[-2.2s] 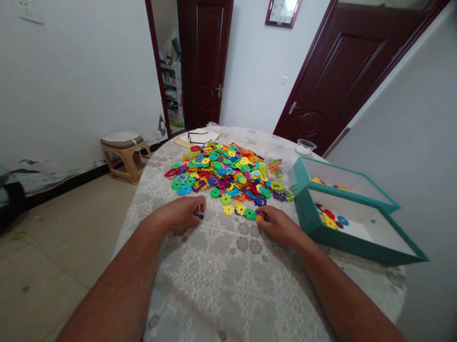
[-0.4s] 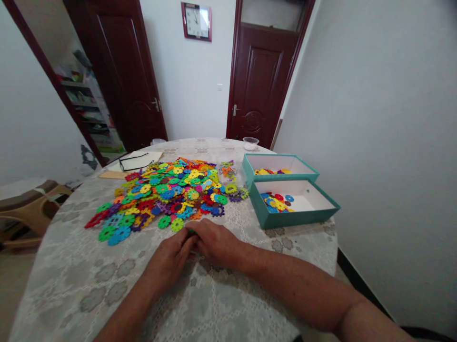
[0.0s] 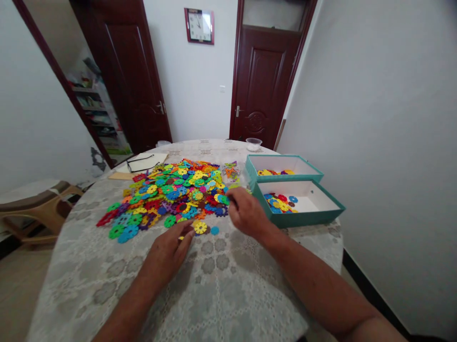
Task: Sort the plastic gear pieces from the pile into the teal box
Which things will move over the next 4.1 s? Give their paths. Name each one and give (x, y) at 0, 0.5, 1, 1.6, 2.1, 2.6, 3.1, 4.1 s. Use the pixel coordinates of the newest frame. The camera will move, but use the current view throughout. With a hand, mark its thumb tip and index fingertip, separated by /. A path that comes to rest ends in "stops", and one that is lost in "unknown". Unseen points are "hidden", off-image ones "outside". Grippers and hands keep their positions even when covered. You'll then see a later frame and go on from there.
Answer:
yellow gear piece: (201, 227) (201, 227) (201, 234) (215, 230) (214, 235) (213, 236) (207, 237) (207, 240)
lime gear piece: hidden hidden (190, 232) (190, 232) (190, 232) (191, 236) (192, 236) (191, 245)
left hand: (194, 232)/(196, 223) (186, 242)/(188, 228) (191, 252)/(196, 245) (183, 257)/(186, 250) (182, 254)/(184, 245) (191, 242)/(192, 234) (193, 242)/(190, 232) (188, 249)/(190, 249)
right hand: (234, 205)/(226, 200) (265, 189)/(261, 183) (202, 244)/(199, 237) (216, 230)/(218, 237) (211, 240)/(211, 238) (213, 242)/(209, 239) (204, 242)/(203, 239) (205, 246)/(203, 247)

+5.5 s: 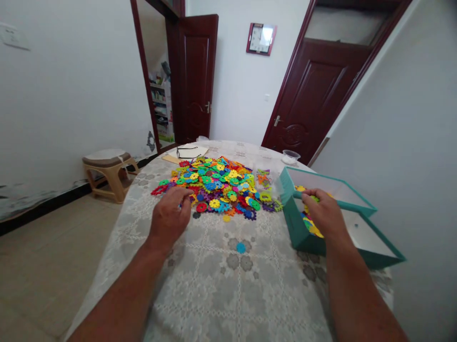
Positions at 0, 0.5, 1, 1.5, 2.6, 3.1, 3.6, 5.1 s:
purple gear pieces: hidden hidden hidden hidden (219, 225) (242, 221) (245, 228) (241, 230)
left hand: (188, 197)/(195, 195) (147, 191)/(152, 184) (165, 191)/(159, 185) unknown
right hand: (304, 195)/(303, 196) (305, 201)/(305, 203) (229, 244)/(224, 239) (231, 240)/(225, 236) (238, 233)/(231, 226) (254, 218)/(246, 214) (255, 216)/(247, 213) (244, 225)/(242, 221)

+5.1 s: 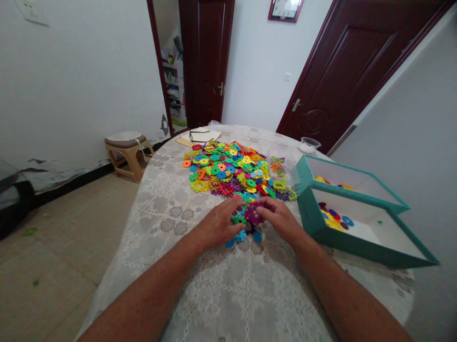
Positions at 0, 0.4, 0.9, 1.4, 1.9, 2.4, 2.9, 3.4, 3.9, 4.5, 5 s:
purple gear pieces: (253, 215) (262, 218) (259, 220) (249, 213) (280, 202) (326, 176) hidden hidden hidden hidden hidden
yellow square toothed frame: hidden hidden hidden hidden hidden hidden hidden hidden (257, 210) (250, 214) (248, 213)
left hand: (242, 227)/(249, 207) (242, 236)/(241, 227) (243, 222)/(245, 222) (241, 209)/(240, 216) (226, 205)/(227, 207) (215, 206)/(220, 202) (227, 214)/(228, 203) (229, 218)/(232, 209) (227, 205)/(228, 205) (233, 207)/(238, 202) (241, 224)/(241, 203)
right hand: (257, 210)/(254, 206) (260, 214)/(261, 216) (261, 216)/(256, 215) (252, 212)/(251, 208) (281, 199)/(274, 190) (331, 167)/(337, 158) (317, 172)/(320, 160) (251, 220)/(240, 208) (258, 210)/(257, 212) (250, 213)/(247, 212) (247, 214)/(247, 216)

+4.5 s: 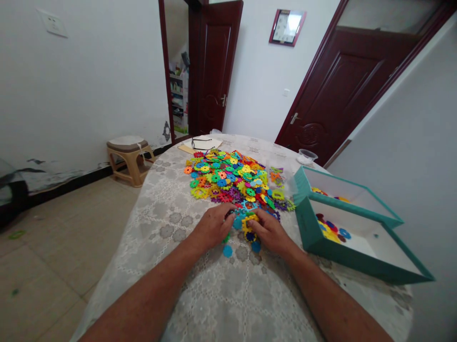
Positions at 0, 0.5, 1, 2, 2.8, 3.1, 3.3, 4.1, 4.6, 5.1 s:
yellow square toothed frame: (249, 223) (248, 223) (245, 229) (247, 219) (248, 223) (248, 221) (245, 222) (318, 185) (321, 190) hidden
large light blue gear: (239, 222) (237, 225) (233, 225) (231, 213) (238, 224) (239, 221) (239, 221) (314, 185) hidden hidden
left hand: (234, 215)/(238, 211) (241, 233)/(241, 212) (233, 233)/(241, 213) (228, 216)/(232, 204) (241, 220)/(244, 214) (239, 223)/(244, 211) (238, 219)/(243, 207) (219, 211)/(222, 207) (219, 220)/(224, 214) (222, 230)/(227, 220)
right hand: (249, 222)/(246, 221) (246, 223)/(246, 225) (247, 225)/(242, 223) (247, 224)/(245, 222) (245, 222)/(245, 221) (245, 221)/(243, 216) (246, 225)/(241, 213) (316, 189)/(316, 188) (335, 189)/(335, 182) (261, 234)/(251, 219)

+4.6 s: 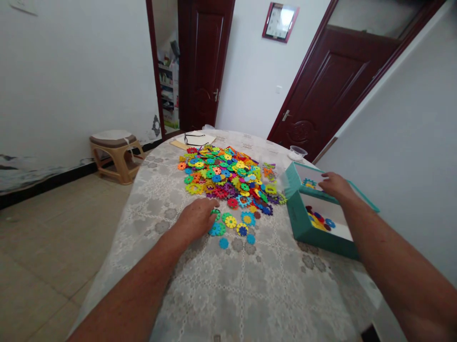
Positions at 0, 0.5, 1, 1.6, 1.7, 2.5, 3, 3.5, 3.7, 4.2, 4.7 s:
light blue ring gear: (248, 219) (247, 218) (247, 223) (242, 213) (244, 207) (250, 210) (266, 201) (299, 181) hidden hidden hidden
left hand: (215, 215)/(219, 208) (217, 224)/(222, 214) (217, 223)/(222, 215) (216, 224)/(221, 218) (216, 225)/(221, 218) (217, 224)/(220, 218) (217, 230)/(222, 212) (214, 236)/(223, 212) (214, 235)/(221, 213) (217, 232)/(221, 214) unknown
right hand: (322, 183)/(322, 176) (255, 226)/(245, 213) (249, 225)/(242, 219) (245, 218)/(240, 214) (247, 211)/(242, 206) (254, 215)/(250, 214) (268, 203)/(262, 196) (297, 186)/(294, 179) (258, 233)/(252, 228) (252, 242)/(250, 239) (242, 241)/(244, 234)

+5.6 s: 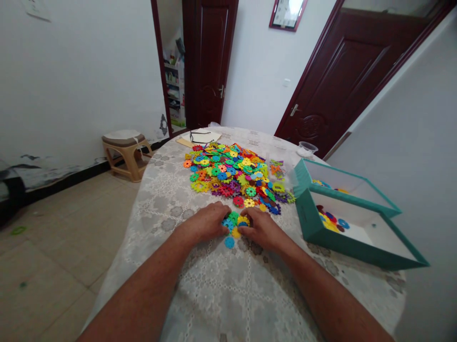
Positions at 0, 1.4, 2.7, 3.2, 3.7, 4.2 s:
small light blue disc: (243, 226) (251, 211) hidden hidden hidden hidden
yellow gear piece: (243, 220) (260, 214) hidden hidden hidden hidden
left hand: (225, 231)/(229, 219) (239, 229)/(237, 222) (221, 235)/(225, 226) (225, 233)/(226, 227) (222, 233)/(226, 227) (221, 227)/(224, 225)
right hand: (242, 228)/(240, 220) (259, 217)/(258, 214) (240, 236)/(242, 237) (235, 250)/(233, 245) (236, 250)/(234, 243) (240, 245)/(233, 239)

